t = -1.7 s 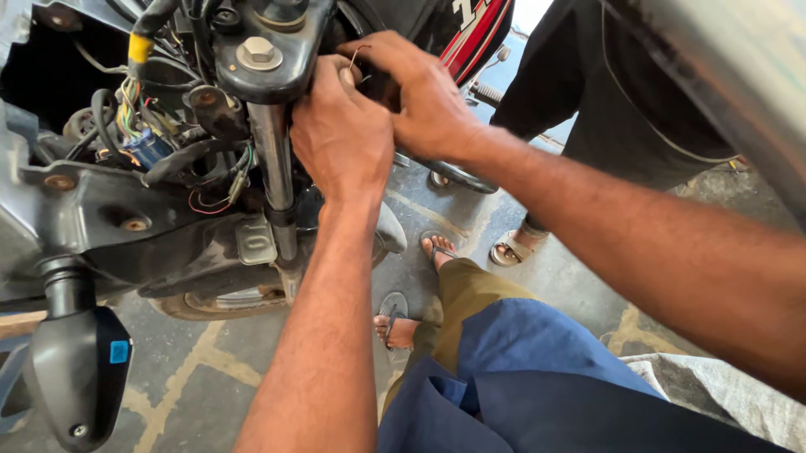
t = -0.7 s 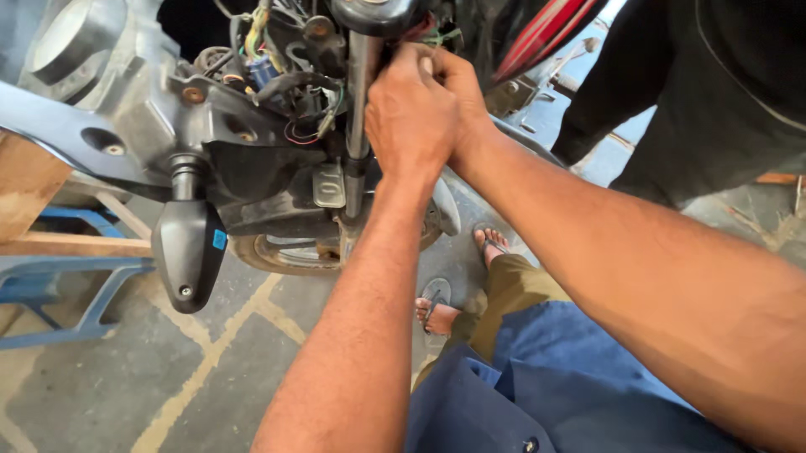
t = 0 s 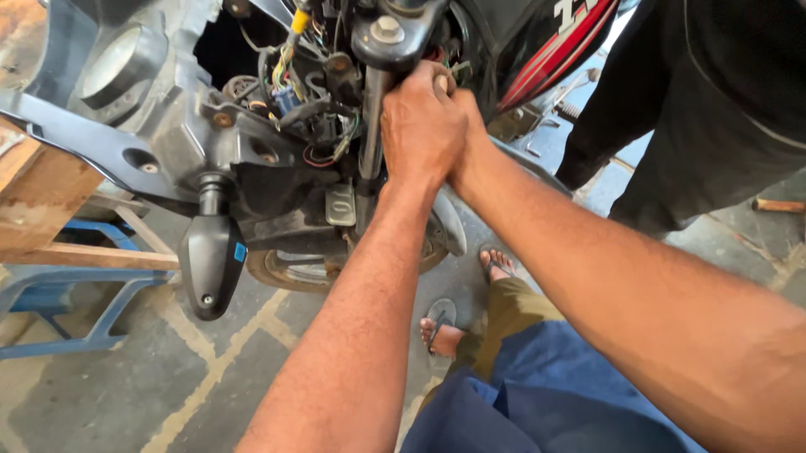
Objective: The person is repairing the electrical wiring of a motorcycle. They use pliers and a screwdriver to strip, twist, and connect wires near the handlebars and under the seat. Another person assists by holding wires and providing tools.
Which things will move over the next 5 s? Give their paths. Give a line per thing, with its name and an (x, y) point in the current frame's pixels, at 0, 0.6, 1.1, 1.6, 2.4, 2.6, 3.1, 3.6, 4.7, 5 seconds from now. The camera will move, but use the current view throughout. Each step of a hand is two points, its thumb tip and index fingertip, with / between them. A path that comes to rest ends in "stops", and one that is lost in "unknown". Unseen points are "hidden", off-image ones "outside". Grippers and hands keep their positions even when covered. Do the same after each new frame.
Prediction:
left hand: (446, 78)/(451, 78) (446, 66)/(446, 64) (444, 74)/(440, 65) (449, 94)/(439, 84) (452, 79)/(438, 80) (450, 75)/(438, 78) (447, 87)/(436, 80) (448, 94)/(442, 83) (441, 98)/(432, 74) (442, 98)/(435, 76)
right hand: (435, 76)/(427, 99) (482, 95)/(476, 100) (451, 96)/(457, 87) (471, 96)/(475, 84) (452, 80)/(461, 71) (455, 72)/(462, 65) (462, 74)/(465, 66) (456, 74)/(463, 50) (461, 84)/(443, 63) (452, 73)/(454, 57)

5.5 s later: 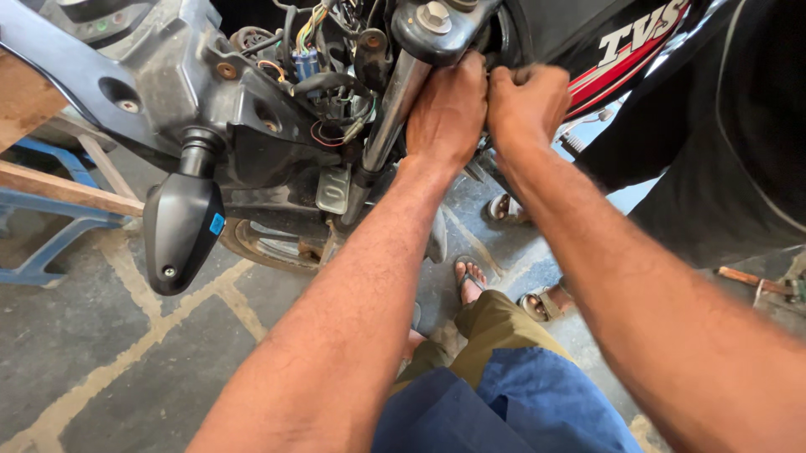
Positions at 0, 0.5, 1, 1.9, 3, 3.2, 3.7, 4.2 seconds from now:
left hand: (479, 80)/(475, 77) (497, 83)/(475, 66) (478, 87)/(465, 67) (483, 75)/(489, 72) (472, 87)/(484, 77) (475, 84)/(481, 75) (481, 84)/(486, 81) (481, 81)/(480, 76)
right hand: (500, 68)/(504, 88) (494, 71)/(500, 80) (485, 91)/(484, 68) (502, 87)/(515, 75) (505, 86)/(508, 71) (494, 69)/(501, 75) outside/(551, 7) outside

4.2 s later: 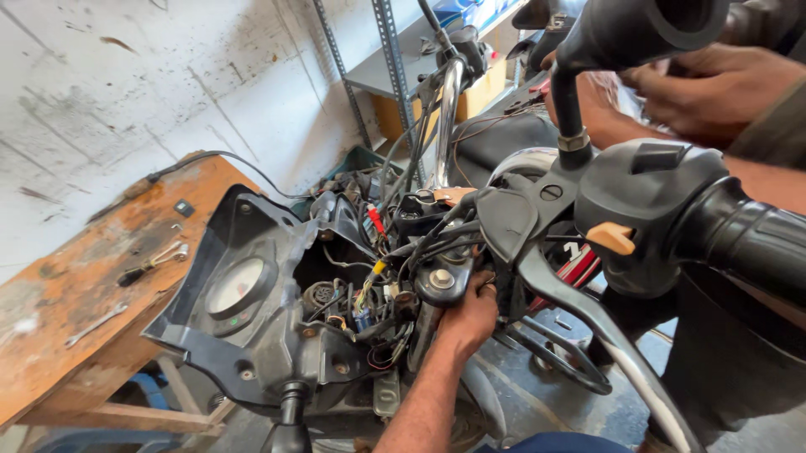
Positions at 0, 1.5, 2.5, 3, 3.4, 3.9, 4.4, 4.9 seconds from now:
red-handled pliers: hidden (558, 297) (529, 307) (532, 302) (529, 302) (531, 302) (536, 306) (534, 297)
left hand: (491, 284)/(488, 274) (501, 296)/(495, 276) (504, 297)/(494, 277) (500, 294)/(491, 274) stops
right hand: (610, 103)/(595, 115) (559, 329)/(569, 337) (537, 327)/(564, 330) (533, 323)/(567, 319) (529, 322)/(560, 315) (532, 322)/(569, 332) (548, 330)/(557, 302) (546, 316)/(561, 298)

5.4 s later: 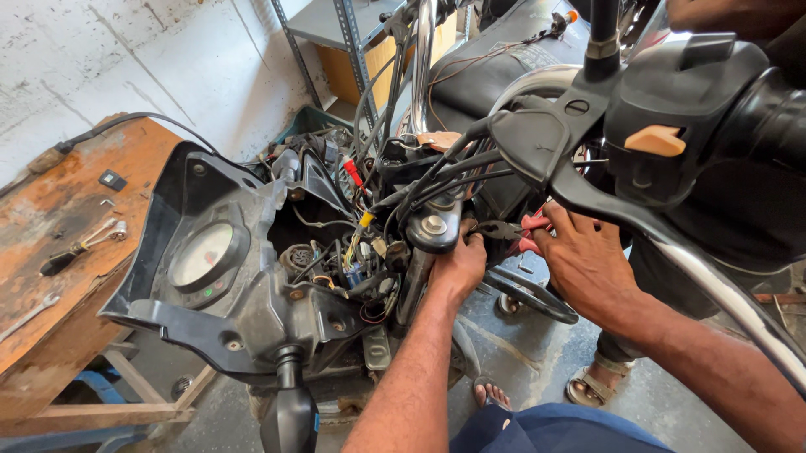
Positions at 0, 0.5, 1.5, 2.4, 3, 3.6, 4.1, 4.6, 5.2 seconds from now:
red-handled pliers: (520, 233) (518, 239) hidden (488, 82) stops
left hand: (478, 234)/(470, 221) (478, 235)/(470, 222) (473, 234)/(465, 232) (466, 237)/(462, 241) (455, 237)/(453, 244) (455, 224)/(450, 219) (448, 232)/(443, 223) (452, 228)/(450, 226) (447, 224)/(444, 221)
right hand: (539, 254)/(541, 233) (519, 258)/(531, 238) (594, 155)/(598, 142) (683, 100)/(667, 105) (626, 144)/(607, 150) (574, 206)/(571, 192) (588, 206)/(578, 195) (586, 211)/(586, 197) (636, 217)/(648, 187)

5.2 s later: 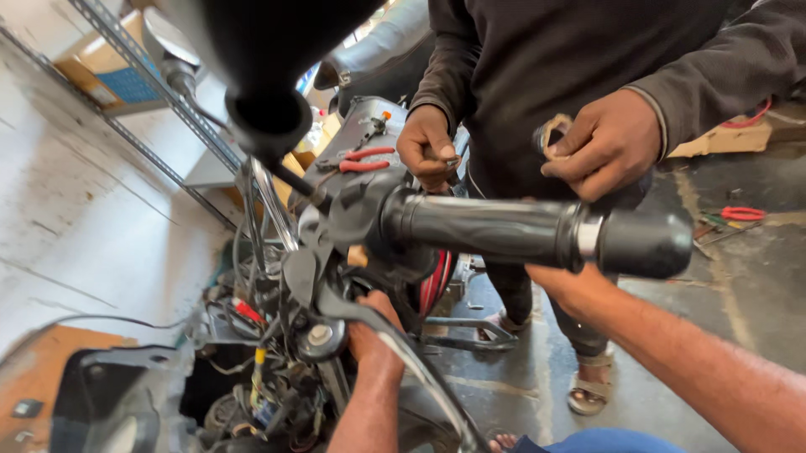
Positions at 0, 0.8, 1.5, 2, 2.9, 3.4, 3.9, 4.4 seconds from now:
strip of black electrical tape: hidden (484, 178) (502, 154) (452, 281) (444, 317) (442, 331) (420, 323) (418, 328)
left hand: (382, 307)/(380, 303) (386, 317)/(377, 315) (399, 323)/(392, 324) (401, 323)/(396, 325) (412, 327)/(410, 333) (415, 327)/(413, 333) (420, 323)/(415, 329) (411, 319)/(393, 300)
right hand: (513, 241)/(512, 211) (482, 197)/(498, 170) (528, 153)/(546, 132) (457, 279)/(447, 271) (428, 305)/(418, 301) (425, 302)/(422, 329) (428, 323)/(419, 322) (423, 326)/(424, 330)

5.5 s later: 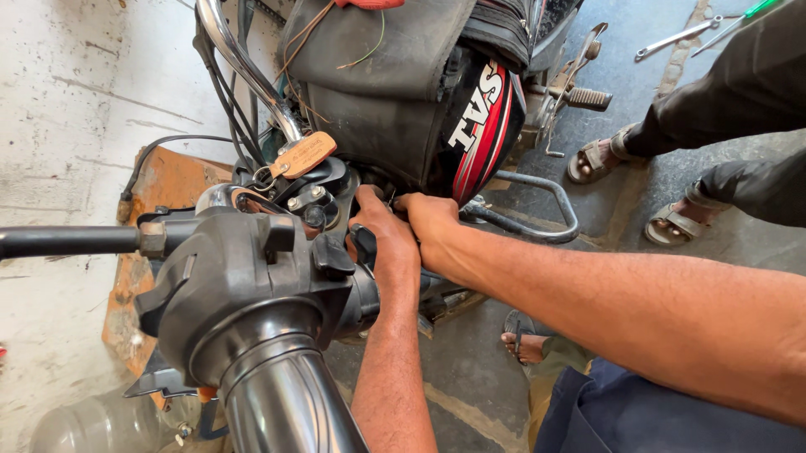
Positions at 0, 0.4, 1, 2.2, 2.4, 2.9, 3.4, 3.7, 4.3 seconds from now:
left hand: (387, 207)/(371, 193) (391, 213)/(378, 202) (391, 211)/(387, 201) (394, 202)/(381, 201) (398, 211)/(380, 207) (395, 209)/(380, 191) (394, 220)/(370, 187) (391, 220)/(374, 192) (394, 219)/(380, 194)

